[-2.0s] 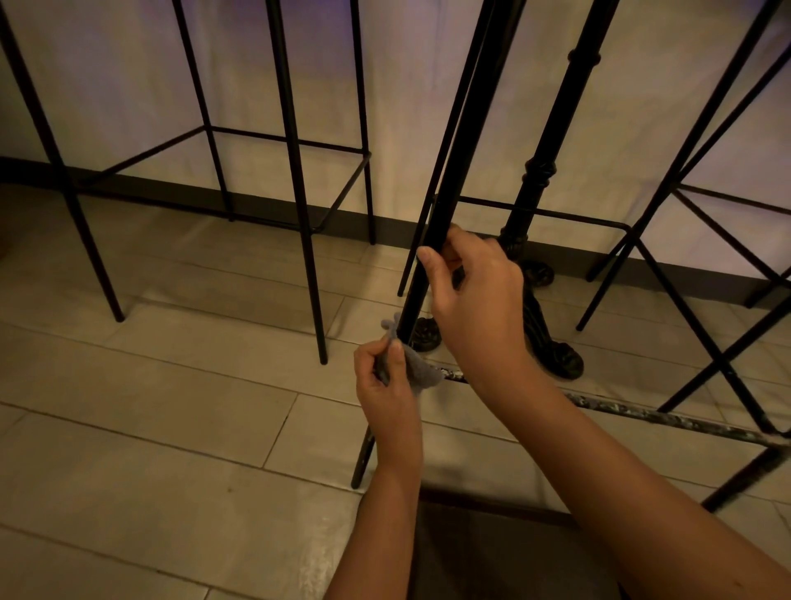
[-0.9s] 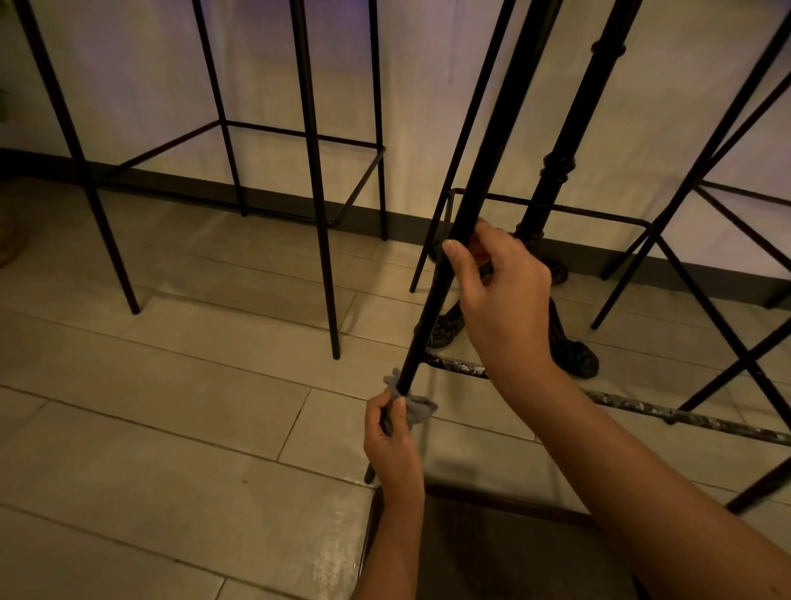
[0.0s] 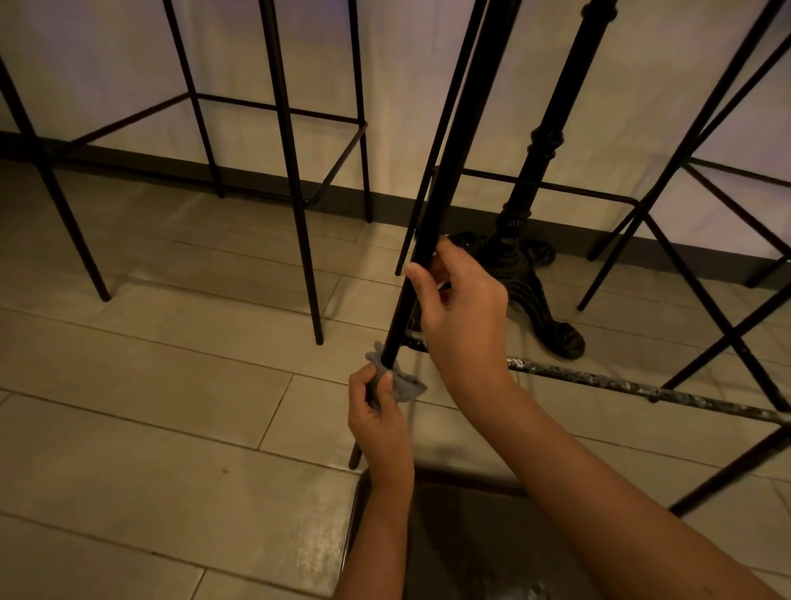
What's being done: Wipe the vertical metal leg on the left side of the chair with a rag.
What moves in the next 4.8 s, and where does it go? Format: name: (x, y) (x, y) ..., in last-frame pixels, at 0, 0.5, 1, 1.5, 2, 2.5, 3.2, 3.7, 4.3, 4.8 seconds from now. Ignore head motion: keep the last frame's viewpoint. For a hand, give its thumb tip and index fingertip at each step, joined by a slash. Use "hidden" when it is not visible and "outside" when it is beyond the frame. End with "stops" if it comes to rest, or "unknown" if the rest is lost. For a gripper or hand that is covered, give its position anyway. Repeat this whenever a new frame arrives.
small grey rag: (393, 381) (387, 411) (388, 402) (380, 424) (389, 391) (388, 411) (392, 401) (380, 417) (388, 402) (379, 426)
left hand: (384, 376)/(383, 370) (373, 402)/(376, 398) (377, 398)/(376, 393) (369, 416)/(372, 415) (376, 387)/(379, 387) (372, 403)/(375, 405) (375, 395)/(379, 395) (387, 423)/(362, 395) (376, 402)/(364, 379) (369, 424)/(369, 406)

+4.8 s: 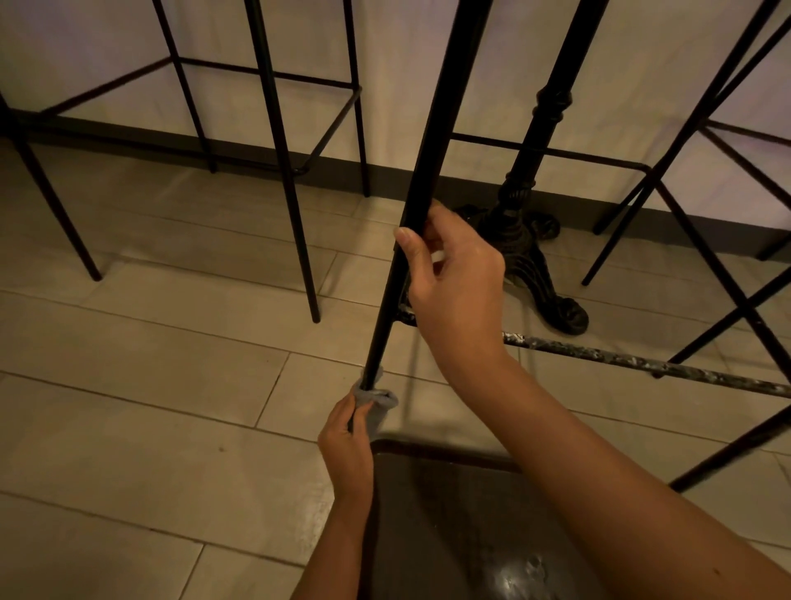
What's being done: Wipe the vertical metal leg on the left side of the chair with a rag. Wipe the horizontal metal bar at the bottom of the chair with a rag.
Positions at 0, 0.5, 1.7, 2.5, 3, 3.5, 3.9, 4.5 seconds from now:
small grey rag: (374, 403) (376, 386) (386, 366) (381, 407) (388, 383) (433, 374) (448, 304) (414, 294)
left hand: (364, 402)/(364, 383) (360, 381)/(372, 368) (375, 364)/(369, 352) (362, 395)/(369, 392) (367, 363)/(373, 367) (424, 336)/(422, 333) (437, 286)/(419, 242) (404, 260)/(389, 191)
right hand: (402, 222)/(410, 206) (402, 220)/(411, 201) (403, 221)/(410, 208) (405, 223)/(411, 204) (442, 256)/(445, 227) (434, 360)/(433, 298) (467, 266)/(460, 243) (409, 319)/(401, 299)

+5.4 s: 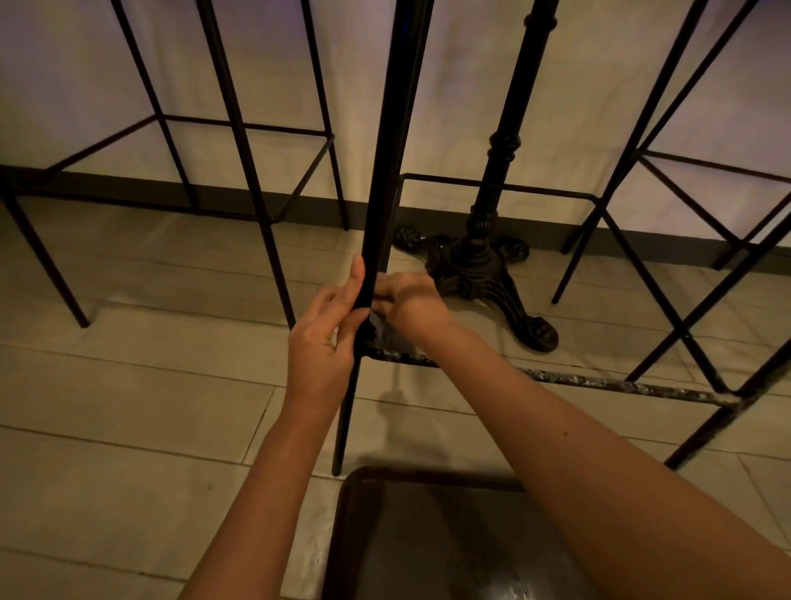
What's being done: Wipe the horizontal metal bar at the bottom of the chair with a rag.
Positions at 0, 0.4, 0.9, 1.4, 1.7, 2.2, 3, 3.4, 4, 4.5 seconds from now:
small grey rag: (389, 339) (397, 352) (394, 360) (403, 356) (412, 347) (387, 346) (397, 346) (419, 348) (439, 350) (443, 353)
right hand: (370, 287)/(361, 283) (367, 288)/(379, 270) (383, 318)/(369, 303) (378, 326)/(365, 318) (388, 333)/(376, 320) (378, 359)/(382, 338) (391, 351)/(395, 342) (414, 356)/(417, 351) (435, 348)/(434, 342) (448, 375)/(447, 367)

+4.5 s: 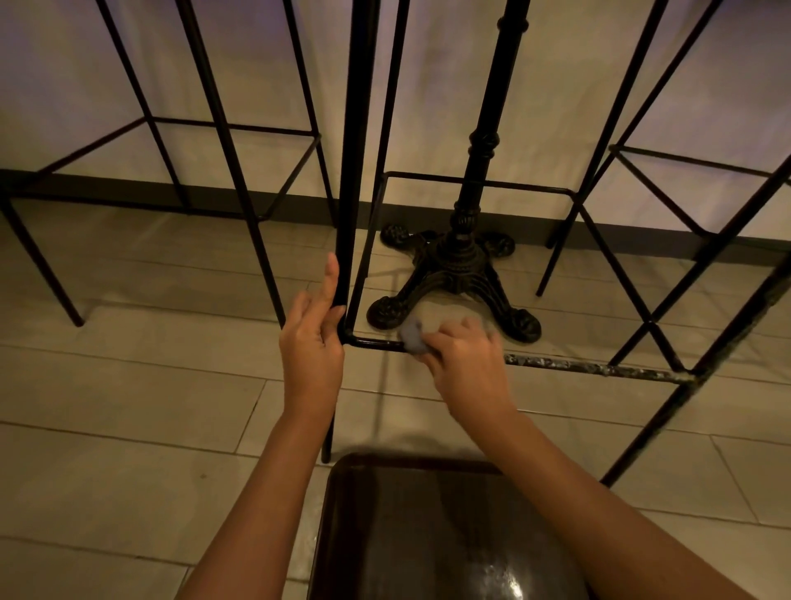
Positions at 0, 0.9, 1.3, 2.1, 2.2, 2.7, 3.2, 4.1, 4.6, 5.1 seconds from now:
small grey rag: (418, 339) (447, 341) (440, 341) (501, 347) (496, 347) (491, 346) (468, 344) (449, 347) (479, 349) (492, 349)
left hand: (336, 309)/(319, 253) (381, 345)/(378, 298) (413, 354)/(408, 334) (407, 357)/(408, 335) (409, 358)/(408, 336) (403, 354)/(406, 335) stops
right hand: (424, 360)/(422, 352) (461, 358)/(460, 350) (449, 362)/(451, 355) (515, 363)/(516, 350) (509, 362)/(511, 351) (513, 370)/(507, 356) (484, 370)/(480, 358) (471, 366)/(462, 349) (505, 373)/(495, 353) (522, 371)/(513, 351)

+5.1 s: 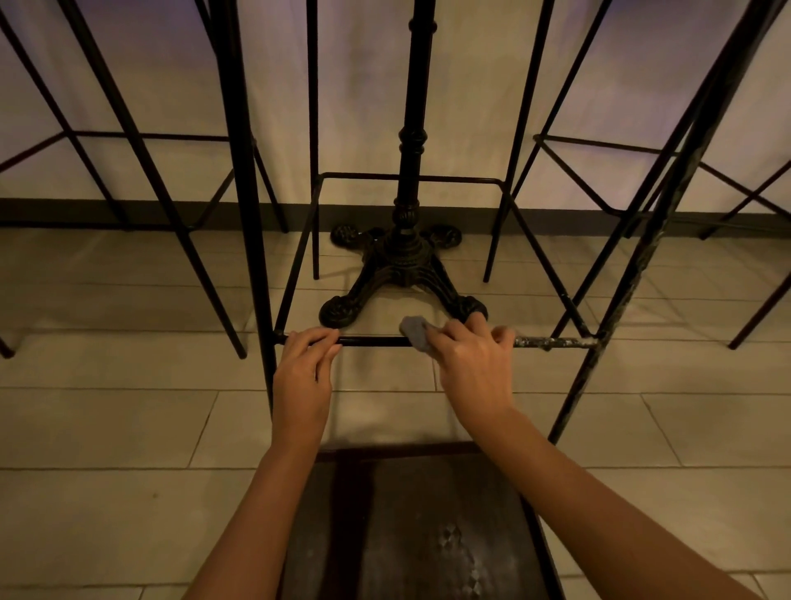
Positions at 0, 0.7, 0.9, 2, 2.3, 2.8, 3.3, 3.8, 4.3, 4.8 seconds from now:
small grey rag: (419, 334) (426, 333) (463, 333) (505, 334) (496, 333) (479, 332) (465, 334) (470, 335) (423, 358) (494, 361)
left hand: (334, 347)/(336, 330) (379, 344)/(374, 334) (412, 345)/(408, 335) (411, 337)/(412, 333) (410, 340)/(414, 336) (412, 346)/(409, 331) (409, 340)/(410, 334) (401, 335)/(403, 335) (395, 334)/(403, 329) (415, 345)/(416, 334)
right hand: (448, 352)/(438, 334) (461, 360)/(445, 340) (493, 354)/(482, 334) (536, 357)/(525, 339) (525, 360)/(512, 342) (506, 356)/(497, 336) (491, 359)/(479, 339) (504, 365)/(487, 338) (424, 370)/(415, 322) (491, 384)/(487, 327)

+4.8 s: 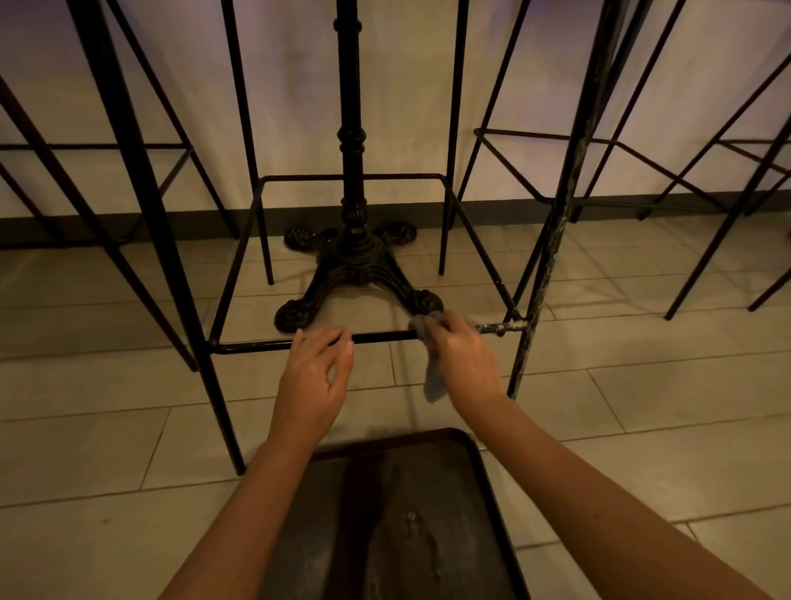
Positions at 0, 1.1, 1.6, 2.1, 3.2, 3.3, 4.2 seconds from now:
small grey rag: (431, 351) (495, 344) (453, 345) (412, 347) (486, 344) (493, 344) (518, 325)
left hand: (347, 343)/(353, 332) (407, 347)/(406, 329) (407, 343)/(408, 328) (405, 341)/(406, 330) (407, 337)/(407, 330) (424, 340)/(419, 327) (523, 348)/(520, 313)
right hand: (430, 374)/(424, 320) (491, 377)/(488, 315) (452, 368)/(451, 310) (412, 404)/(416, 326) unknown

